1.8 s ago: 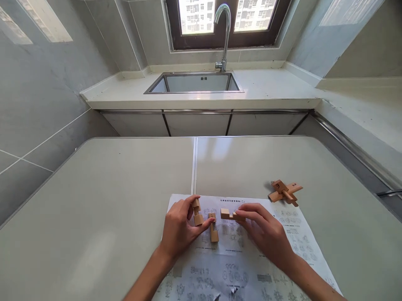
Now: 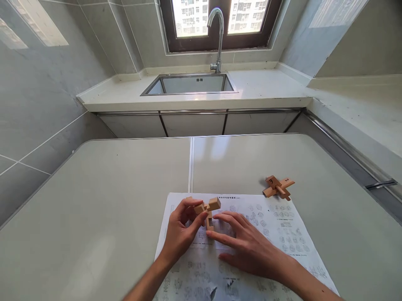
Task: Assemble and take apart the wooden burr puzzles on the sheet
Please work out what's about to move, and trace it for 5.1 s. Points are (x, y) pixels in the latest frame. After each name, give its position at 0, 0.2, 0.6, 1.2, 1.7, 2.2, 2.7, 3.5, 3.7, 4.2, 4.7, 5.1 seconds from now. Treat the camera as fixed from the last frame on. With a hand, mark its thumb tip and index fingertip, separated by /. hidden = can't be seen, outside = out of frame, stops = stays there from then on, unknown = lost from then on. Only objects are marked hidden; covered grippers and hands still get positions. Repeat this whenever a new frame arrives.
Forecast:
light notched wooden block: (207, 207) (209, 207) (208, 206) (209, 205) (210, 208) (212, 212) (224, 218) (224, 214) (224, 218) (228, 222) (222, 217) (225, 228)
light notched wooden block: (209, 224) (209, 226) (209, 228) (219, 221) (224, 224) (222, 223) (226, 222) (224, 223) (223, 225) (228, 234) (226, 224) (226, 223)
left hand: (206, 213)/(202, 206) (207, 214)/(204, 207) (205, 212)/(203, 206) (206, 212)/(203, 206) (208, 215)/(206, 210) (207, 216)/(206, 216) (219, 225)/(215, 227) (223, 232)/(221, 204) (222, 234)/(225, 209) (226, 243)/(229, 214) (228, 240)/(222, 206) (233, 251)/(227, 213)
right hand: (225, 248)/(208, 234) (225, 247)/(209, 236) (225, 246)/(210, 238) (230, 232)/(221, 233) (232, 222)/(228, 220) (232, 224)/(219, 222) (233, 225)/(219, 220) (235, 217)/(221, 217) (236, 218)/(224, 226) (237, 214)/(228, 219) (232, 224)/(230, 227) (231, 224)/(237, 232)

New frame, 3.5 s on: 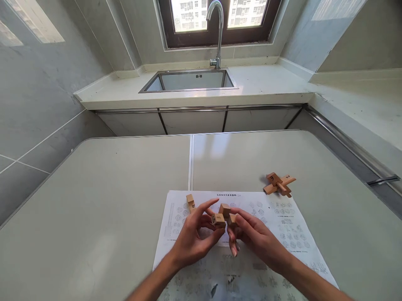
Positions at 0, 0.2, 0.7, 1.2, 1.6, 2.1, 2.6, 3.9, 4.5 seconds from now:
light notched wooden block: (191, 203) (191, 203) (191, 203) (191, 203) (191, 203) (191, 203) (191, 203) (219, 225) (225, 213)
light notched wooden block: (224, 212) (224, 215) (227, 219) (222, 215) (225, 226) (225, 230) (227, 230) (197, 210) (203, 204)
light notched wooden block: (224, 221) (223, 223) (228, 231) (226, 221) (226, 220) (225, 223) (223, 223) (199, 200) (200, 199)
left hand: (223, 229)/(221, 202) (222, 231)/(225, 207) (226, 241)/(229, 212) (228, 238)/(222, 204) (233, 248)/(227, 210) (233, 251)/(229, 217) (235, 256)/(227, 215) (193, 212)/(204, 200) (211, 214)/(201, 195)
right hand: (235, 215)/(221, 214) (236, 216)/(224, 223) (236, 212)/(228, 217) (231, 222)/(230, 224) (231, 221)/(237, 229) (231, 221)/(236, 231) (233, 216)/(238, 231) (223, 237)/(222, 222) (232, 216)/(229, 215)

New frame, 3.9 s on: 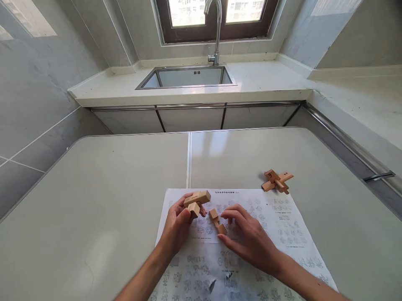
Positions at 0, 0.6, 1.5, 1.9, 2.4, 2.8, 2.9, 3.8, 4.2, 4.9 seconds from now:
light notched wooden block: (217, 222) (223, 211) (222, 221) (225, 227) (226, 227) (226, 213) (232, 202) (253, 181) stops
light notched wooden block: (195, 207) (201, 202) (216, 216) (223, 218) (223, 219) (226, 211) (232, 202) (253, 181) stops
light notched wooden block: (197, 198) (198, 197) (218, 214) (222, 219) (219, 225) (226, 214) (232, 202) (253, 181) stops
left hand: (191, 210)/(202, 198) (210, 212)/(199, 193) (227, 240)/(218, 207) (230, 245)/(224, 209) (228, 240)/(225, 210) (222, 229)/(216, 196) (219, 222)/(214, 196) (216, 213)/(215, 207) (203, 202)/(202, 208) (199, 198)/(196, 203)
right hand: (222, 234)/(221, 220) (230, 213)/(227, 212) (231, 215)/(215, 214) (231, 225)/(219, 210) (231, 217)/(226, 226) (235, 207)/(235, 224) (239, 200)/(242, 217) (259, 185)/(255, 194) (238, 204)/(240, 217) (236, 205)/(241, 217)

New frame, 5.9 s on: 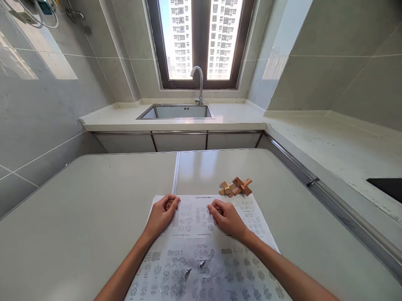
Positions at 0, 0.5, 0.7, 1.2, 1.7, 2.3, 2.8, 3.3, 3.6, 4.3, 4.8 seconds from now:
brown notched puzzle slat: (241, 188) (241, 188) (241, 188) (241, 188) (241, 188) (241, 188) (241, 188) (241, 188) (241, 185) (243, 183) (246, 180)
left hand: (180, 198)/(179, 204) (181, 197)/(180, 205) (181, 198)/(180, 206) (175, 195)/(174, 202) (171, 191)/(169, 199) (172, 192)/(171, 200) stops
right hand: (208, 205)/(214, 217) (207, 206)/(214, 218) (207, 206)/(213, 217) (206, 206)/(214, 217) (205, 207)/(213, 217) (208, 199)/(213, 212) (234, 182)/(230, 201) (246, 181)/(244, 197) (246, 181)/(246, 196) (242, 183)/(247, 195) (236, 181)/(238, 190)

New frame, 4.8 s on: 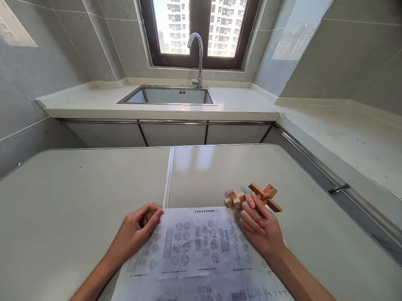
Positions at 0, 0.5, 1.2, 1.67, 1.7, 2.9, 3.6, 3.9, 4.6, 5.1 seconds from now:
brown slotted puzzle slat marked 2: (265, 197) (237, 230) (205, 272) (201, 273) (201, 273) (197, 276) (201, 280) (198, 274) stops
brown notched puzzle slat: (266, 194) (238, 223) (196, 281) (192, 284) (192, 284) (181, 295) (180, 298) (176, 285) (178, 275) (181, 261)
brown notched puzzle slat: (266, 196) (234, 228) (212, 270) (210, 272) (210, 273) (206, 288) (208, 292) (202, 277) (203, 286) (201, 276)
left hand: (163, 213)/(162, 220) (165, 217)/(164, 223) outside/(202, 238) outside/(198, 238) outside/(198, 238) (194, 297)/(196, 248) (190, 283)/(199, 251) (188, 296)/(186, 237) outside/(188, 245) (190, 289)/(191, 242)
right hand: (251, 194)/(255, 208) (221, 232)/(223, 235) (202, 273)/(208, 278) (203, 275)/(207, 283) (204, 275)/(207, 283) (203, 274)/(204, 288) (200, 276)/(197, 283) (197, 279)/(191, 273) (198, 272)/(188, 267) (200, 260)/(192, 254)

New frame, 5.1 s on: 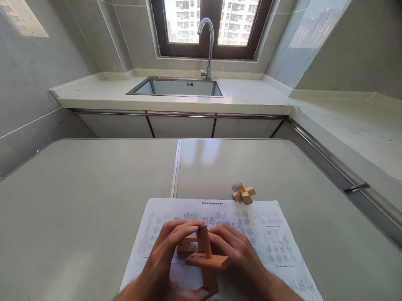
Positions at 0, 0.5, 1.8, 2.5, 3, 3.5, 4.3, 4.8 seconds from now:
brown slotted puzzle slat marked 2: (207, 259) (204, 249) (210, 256) (232, 248) (221, 231) (203, 268) (198, 259) (210, 253)
brown notched puzzle slat: (207, 262) (204, 252) (207, 255) (204, 256) (186, 222) (189, 225) (195, 221) (195, 221)
left hand: (197, 273)/(199, 229) (198, 260)/(198, 225) (195, 257)/(197, 272) (197, 258)/(188, 275) (181, 222)/(176, 239) (185, 222)/(180, 230) (199, 259)/(203, 230) (200, 258)/(216, 235)
right hand: (206, 248)/(199, 241) (212, 245)/(199, 238) (229, 258)/(202, 246) (231, 237)/(220, 236) (219, 223)/(215, 230) (202, 268)/(208, 270) (202, 258)/(204, 260) (217, 232)/(216, 238)

